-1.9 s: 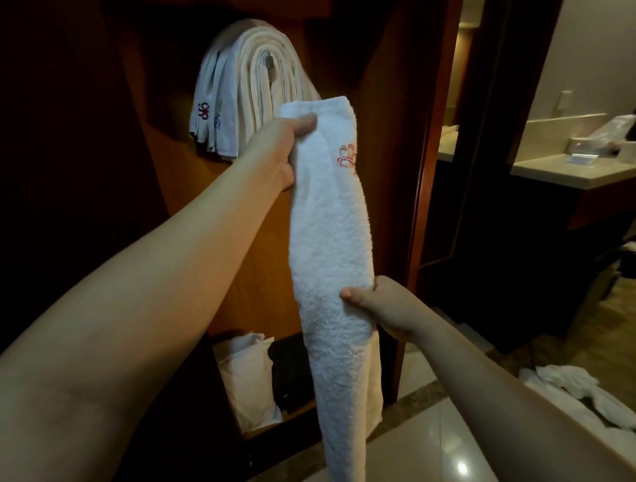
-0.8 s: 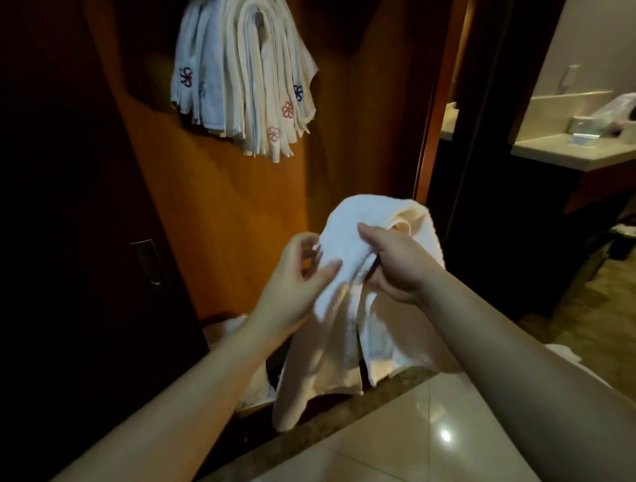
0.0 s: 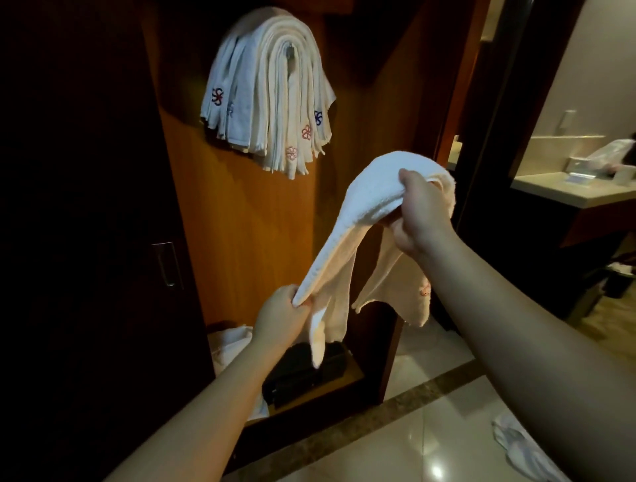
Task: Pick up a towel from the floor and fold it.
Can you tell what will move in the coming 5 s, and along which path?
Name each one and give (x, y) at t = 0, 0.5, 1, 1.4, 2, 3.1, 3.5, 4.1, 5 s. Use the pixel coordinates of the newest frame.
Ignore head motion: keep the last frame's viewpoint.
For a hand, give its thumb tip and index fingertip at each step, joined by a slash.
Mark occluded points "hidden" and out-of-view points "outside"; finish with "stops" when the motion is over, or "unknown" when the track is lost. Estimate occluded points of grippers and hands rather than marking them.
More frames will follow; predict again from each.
white towel with red flower: (388, 179) (399, 156) (373, 193) (350, 231) (346, 224) (335, 132) (337, 101) (327, 65) (280, 6)
left hand: (311, 295)/(311, 293) (251, 288)/(236, 279) (240, 295)/(245, 275) (210, 311)/(214, 328) (272, 366)/(270, 348) (299, 230)/(337, 241) (284, 101)/(304, 125) (294, 54)/(306, 67) outside/(266, 13)
right hand: (397, 172)/(397, 176) (427, 148)/(435, 147) (423, 166)/(424, 167) (406, 204)/(405, 205) (380, 208)/(380, 210) (353, 121)/(346, 132) (356, 90)/(353, 104) (362, 77)/(359, 86) outside/(311, 16)

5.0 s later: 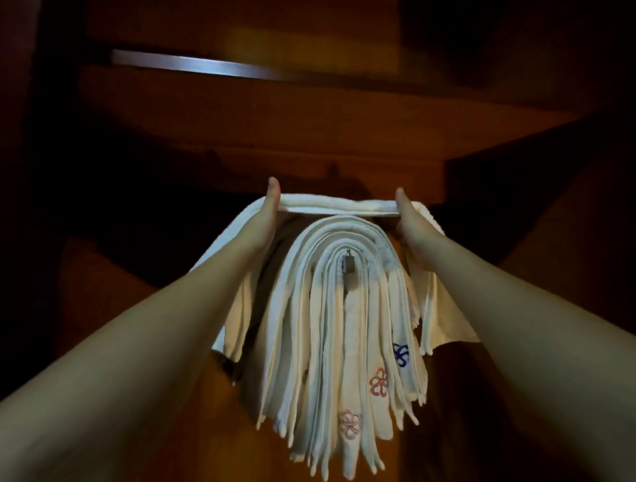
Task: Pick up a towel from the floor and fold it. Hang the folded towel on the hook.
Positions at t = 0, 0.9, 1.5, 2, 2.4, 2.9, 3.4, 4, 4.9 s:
white towel with red flower: (336, 205) (342, 208) (453, 369) stops
left hand: (276, 181)/(315, 214) (201, 289)/(217, 300) (303, 432)/(305, 439) outside unknown
right hand: (395, 184)/(383, 210) (443, 300)/(431, 351) (431, 436)/(433, 477) outside unknown

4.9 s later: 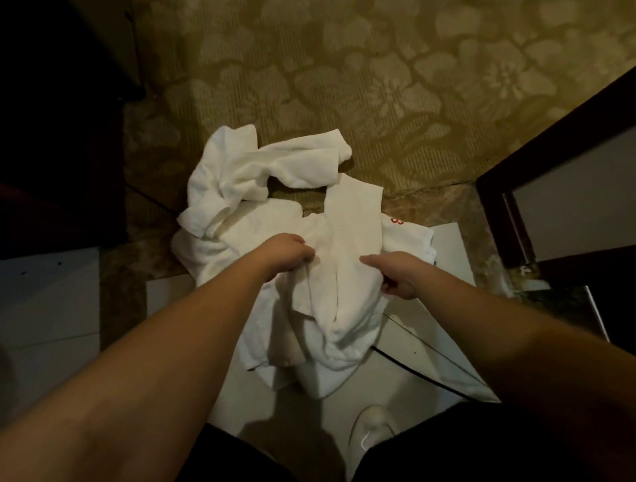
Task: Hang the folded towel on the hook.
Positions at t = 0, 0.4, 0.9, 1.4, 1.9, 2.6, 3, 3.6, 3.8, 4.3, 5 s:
white towel with dark red flower: (343, 258) (336, 282) (185, 428) hidden hidden hidden hidden hidden hidden hidden hidden
left hand: (310, 256)/(306, 262) (323, 226)/(311, 241) unknown
right hand: (359, 260)/(366, 264) (345, 256)/(344, 221) unknown

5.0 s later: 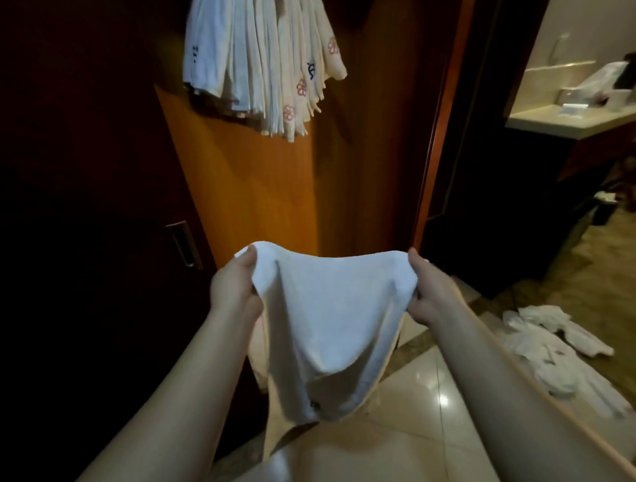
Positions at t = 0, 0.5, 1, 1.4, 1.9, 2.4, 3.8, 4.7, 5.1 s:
white towel with dark red flower: (330, 333) (359, 390) (350, 383) (339, 373) (373, 355) (366, 367) (374, 325) (368, 346) (366, 382)
left hand: (257, 249)/(262, 249) (342, 283)/(346, 279) (335, 285)/(353, 290) (326, 284)/(358, 291) (331, 310)/(314, 285) (321, 277)/(316, 287) (314, 235)/(326, 240) (326, 282)/(336, 294) (317, 309)/(331, 316)
right hand: (402, 252)/(392, 264) (359, 275)/(341, 271) (354, 293)/(347, 267) (348, 303)/(343, 262) (395, 273)/(379, 236) (436, 279)/(421, 277) (464, 194)/(445, 198) (424, 291)/(405, 290) (413, 313)/(400, 318)

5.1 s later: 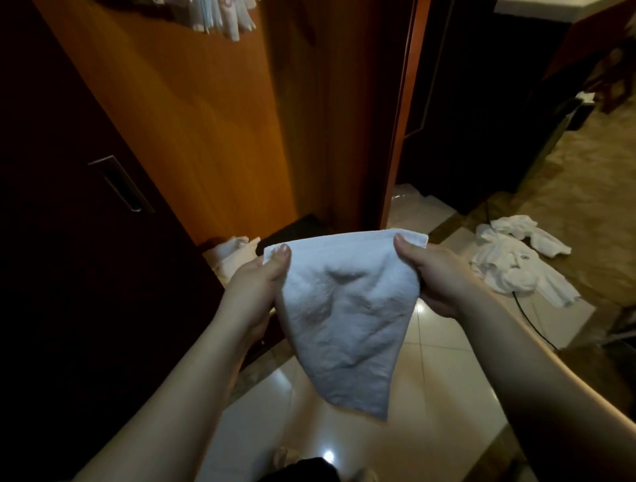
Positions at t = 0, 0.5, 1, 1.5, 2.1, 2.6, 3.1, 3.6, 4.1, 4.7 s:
white towel with dark red flower: (346, 313) (343, 315) (337, 316) (347, 316) (379, 276) (321, 241) (304, 232) (301, 215) (334, 206) (354, 209)
left hand: (286, 244)/(303, 250) (327, 293)/(335, 288) (341, 261)/(343, 267) (336, 242)/(367, 258) (359, 211)/(369, 215) (295, 117)/(303, 131) (246, 50)/(264, 66) (242, 3)/(274, 25) outside outside/(288, 1)
right hand: (393, 236)/(379, 243) (349, 290)/(338, 295) (330, 329)/(330, 263) (348, 270)/(340, 260) (398, 126)/(354, 130) (337, 255)/(329, 232) (338, 218)/(334, 209) (336, 228)/(335, 225) (389, 166)/(389, 154) (371, 238)/(349, 229)

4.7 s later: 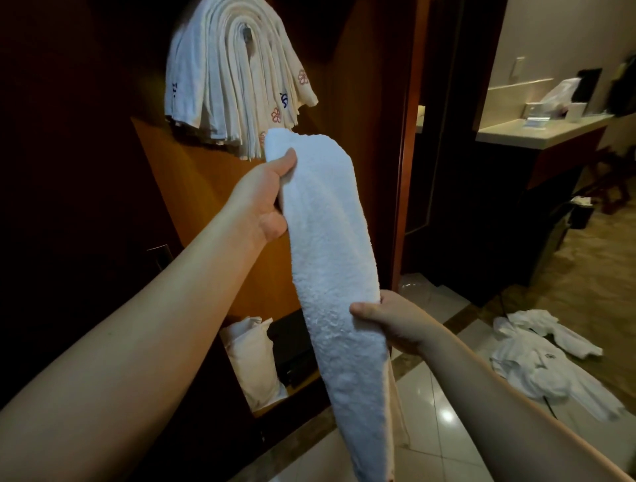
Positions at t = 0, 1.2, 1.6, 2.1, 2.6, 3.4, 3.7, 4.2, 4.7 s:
white towel with dark red flower: (338, 293) (342, 279) (345, 222) (337, 223) (343, 172) (309, 151) (306, 138) (278, 114) (249, 55)
left hand: (301, 159)/(298, 167) (302, 213)/(308, 233) (353, 276)/(332, 247) (341, 269)/(340, 232) (279, 310)/(278, 303) (286, 226)/(335, 229) (263, 174)/(329, 155) (227, 120)/(232, 115) (186, 34)/(203, 44)
right hand: (345, 315)/(338, 309) (368, 242)/(345, 248) (358, 209)/(346, 218) (333, 217)/(340, 222) (351, 150)/(356, 158) (322, 122)/(317, 137) (316, 102)/(310, 129) (332, 97)/(337, 111) (321, 54)/(325, 56)

